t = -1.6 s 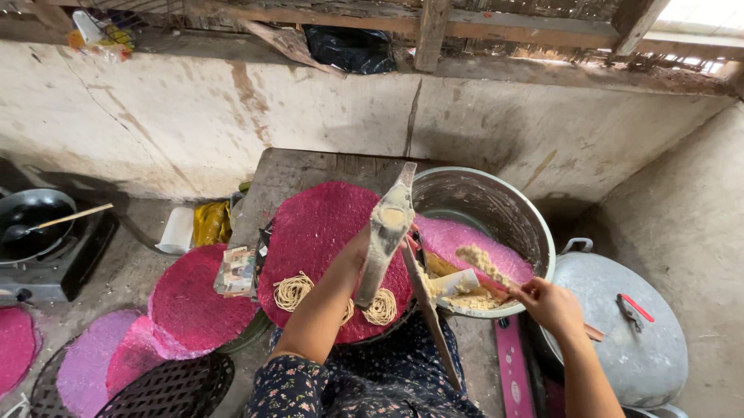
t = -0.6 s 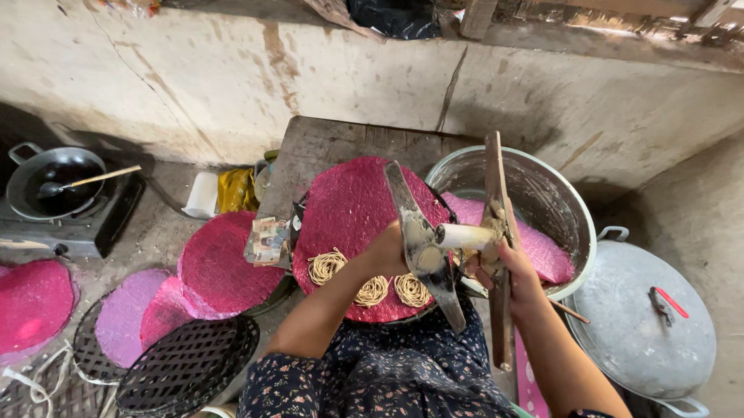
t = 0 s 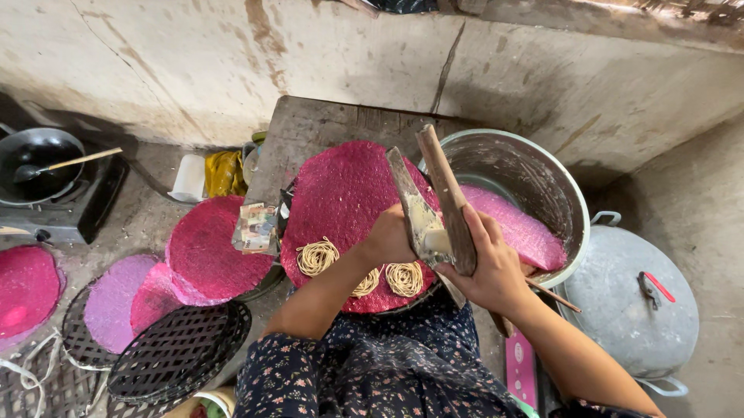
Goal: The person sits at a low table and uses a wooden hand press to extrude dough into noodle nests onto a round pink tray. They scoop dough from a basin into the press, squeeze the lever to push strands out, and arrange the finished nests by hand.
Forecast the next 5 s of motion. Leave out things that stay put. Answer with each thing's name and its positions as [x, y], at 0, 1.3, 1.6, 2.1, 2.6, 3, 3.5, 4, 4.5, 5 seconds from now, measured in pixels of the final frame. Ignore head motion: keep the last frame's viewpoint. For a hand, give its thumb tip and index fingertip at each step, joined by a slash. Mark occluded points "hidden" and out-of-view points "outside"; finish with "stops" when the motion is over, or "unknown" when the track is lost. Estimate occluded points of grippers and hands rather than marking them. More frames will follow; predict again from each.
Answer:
wooden press handle with metal barrel: [423, 230] [437, 240] [426, 227] [420, 221] [433, 236] [449, 217] [421, 229] [386, 230] [387, 235] [384, 242]
wooden press handle with white plunger: [456, 221] [469, 229] [460, 221] [457, 226] [476, 244] [489, 229] [458, 222] [414, 219] [416, 227] [408, 234]
left hand: [429, 248]/[431, 227] [365, 130]/[389, 142] [352, 120]/[375, 137] [341, 119]/[366, 140] [426, 189]/[447, 197] [431, 219]/[427, 230] [327, 123]/[393, 110] [291, 138]/[335, 115] [283, 140]/[325, 113] [278, 148]/[323, 124]
right hand: [440, 271]/[469, 204] [510, 273]/[486, 269] [507, 281]/[491, 266] [497, 285]/[480, 259] [512, 305]/[491, 271] [513, 294]/[499, 276] [503, 282]/[470, 271] [450, 251]/[443, 253] [457, 265]/[451, 263] [452, 276]/[449, 273]

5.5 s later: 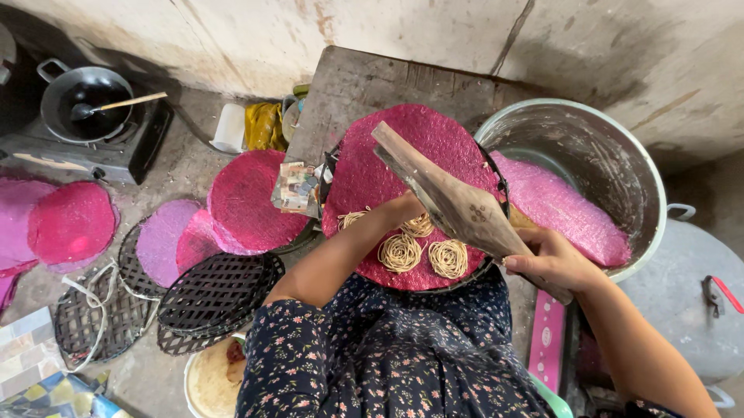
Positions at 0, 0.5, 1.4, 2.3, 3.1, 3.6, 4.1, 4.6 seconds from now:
wooden press handle with metal barrel: [443, 218] [460, 188] [395, 171] [397, 198] [424, 167] [366, 161] [358, 151] [357, 153]
wooden press handle with white plunger: [467, 211] [490, 184] [419, 161] [420, 190] [445, 159] [388, 149] [378, 140] [369, 138]
left hand: [450, 192]/[460, 193] [424, 151]/[428, 153] [283, 80]/[327, 50] [289, 100]/[343, 78] [409, 177]/[413, 162] [250, 62]/[291, 28] [242, 79]/[276, 46] [222, 72]/[260, 36]
right hand: [511, 266]/[501, 248] [519, 245]/[508, 233] [462, 195]/[465, 197] [462, 227]/[458, 217] [477, 205]/[471, 200] [434, 170]/[429, 187] [422, 163]/[428, 165] [420, 166]/[424, 154]

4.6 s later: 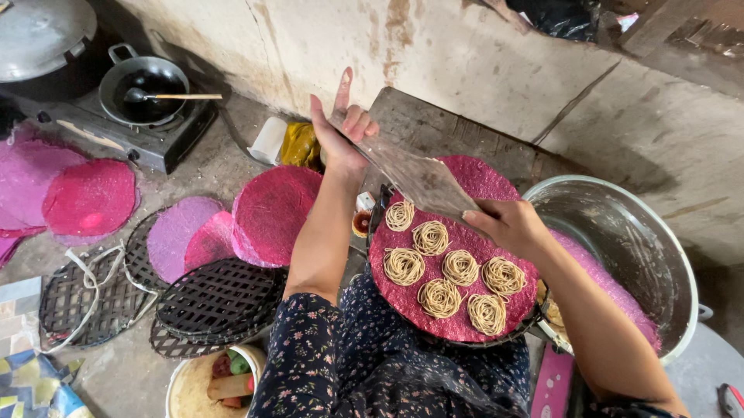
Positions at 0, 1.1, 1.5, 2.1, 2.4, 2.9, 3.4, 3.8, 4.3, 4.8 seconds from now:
wooden press handle with metal barrel: [412, 194] [422, 207] [441, 198] [426, 189] [526, 254] [577, 289] [547, 265] [552, 244] [516, 243] [520, 282]
wooden press handle with white plunger: [425, 182] [435, 196] [460, 193] [451, 196] [560, 260] [642, 314] [701, 347] [673, 328] [570, 306] [555, 333]
wooden dough spatula: hidden [637, 371] [637, 371] [637, 371] [637, 371] [637, 371] [637, 371] [637, 371] [606, 344] [599, 343]
left hand: [307, 97]/[349, 73] [423, 176]/[428, 187] [418, 198]/[411, 201] [444, 217]/[445, 197] [515, 250]/[509, 243] [562, 288]/[556, 273] [546, 273]/[558, 263] [576, 277]/[602, 255] [540, 276]/[553, 248] [534, 315]/[551, 282]
right hand: [469, 218]/[471, 208] [471, 239]/[476, 229] [488, 235]/[488, 227] [479, 249]/[468, 242] [562, 224]/[582, 187] [652, 281]/[686, 255] outside outside [605, 351]/[597, 351] [609, 347]/[589, 337]

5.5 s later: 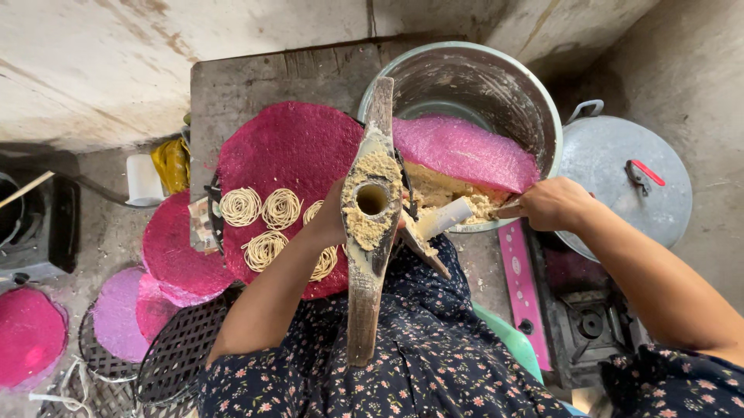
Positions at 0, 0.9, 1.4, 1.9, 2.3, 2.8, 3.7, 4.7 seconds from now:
wooden press handle with metal barrel: [372, 206] [378, 204] [391, 190] [393, 187] [414, 174] [437, 181] [438, 163] [419, 152]
wooden dough spatula: [511, 210] [515, 194] [496, 208] [507, 208] [550, 170] [558, 135] [544, 139] [556, 131]
left hand: [397, 227]/[398, 194] [401, 222]/[399, 189] [407, 209]/[406, 177] [404, 194]/[414, 179] [415, 188]/[419, 165] [442, 174]/[439, 163] [435, 158]/[430, 153] [428, 146]/[428, 136]
right hand: [536, 212]/[539, 215] [542, 193]/[541, 197] [512, 208]/[515, 212] [517, 212]/[517, 207] [579, 185]/[572, 182] [570, 142]/[565, 115] [537, 141]/[543, 132] [537, 139]/[560, 126]

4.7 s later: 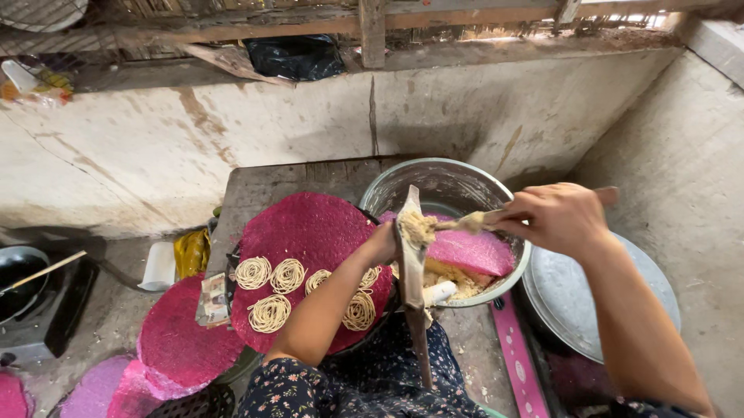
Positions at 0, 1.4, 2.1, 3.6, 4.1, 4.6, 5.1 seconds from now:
wooden press handle with metal barrel: [410, 242] [416, 238] [409, 240] [427, 236] [431, 242] [415, 237] [408, 239]
wooden press handle with white plunger: [421, 309] [431, 301] [423, 309] [445, 293] [450, 294] [438, 300] [431, 304]
wooden dough spatula: [502, 216] [514, 220] [497, 210] [486, 234] [485, 229] [489, 232] [490, 241]
left hand: [417, 236]/[418, 229] [419, 242]/[414, 235] [417, 242]/[415, 236] [425, 232]/[420, 226] [432, 238]/[428, 235] [427, 243]/[426, 231] [418, 224]/[430, 225]
right hand: [496, 225]/[511, 216] [512, 228]/[529, 215] [487, 225]/[494, 211] [489, 245]/[500, 237] [486, 240]/[497, 236] [493, 248]/[502, 241] [495, 255]/[501, 248]

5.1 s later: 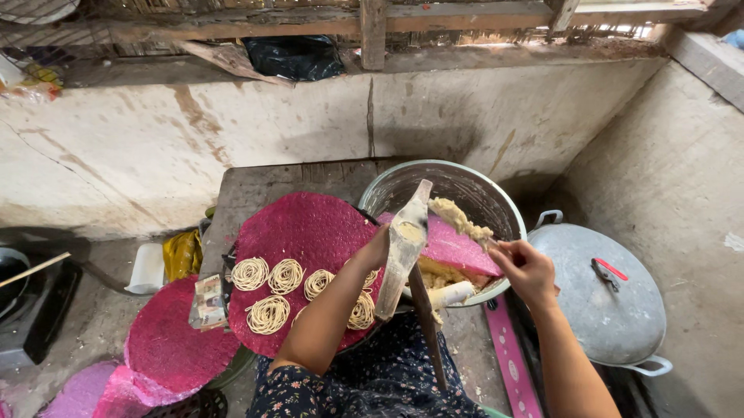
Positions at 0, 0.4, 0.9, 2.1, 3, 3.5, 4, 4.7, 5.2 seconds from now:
wooden press handle with metal barrel: [407, 239] [414, 245] [412, 242] [317, 207] [411, 247] [173, 307] [47, 413] [64, 409] [65, 408]
wooden press handle with white plunger: [430, 304] [425, 306] [426, 308] [406, 256] [428, 209] [303, 231] [199, 294] [207, 294] [216, 299]
wooden dough spatula: [488, 242] [479, 249] [490, 243] [480, 284] [472, 273] [462, 291] [460, 299] stops
round tray with pink mesh liner: [308, 274] [308, 274] [308, 274] [308, 274] [308, 274] [308, 274] [319, 272] [331, 270] [332, 271]
left hand: [417, 224]/[429, 225] [424, 253]/[425, 239] [418, 222]/[433, 230] [346, 207]/[353, 190] [418, 232]/[407, 207] [206, 280]/[188, 266] [79, 379]/[64, 372] [96, 373]/[81, 364] [97, 376]/[82, 365]
right hand: [493, 255]/[498, 249] [483, 259]/[491, 254] [494, 256]/[499, 251] [487, 293]/[489, 290] [477, 284]/[478, 284] [441, 274]/[444, 261] [364, 221]/[366, 218] [434, 228]/[432, 222] [409, 252]/[409, 262]

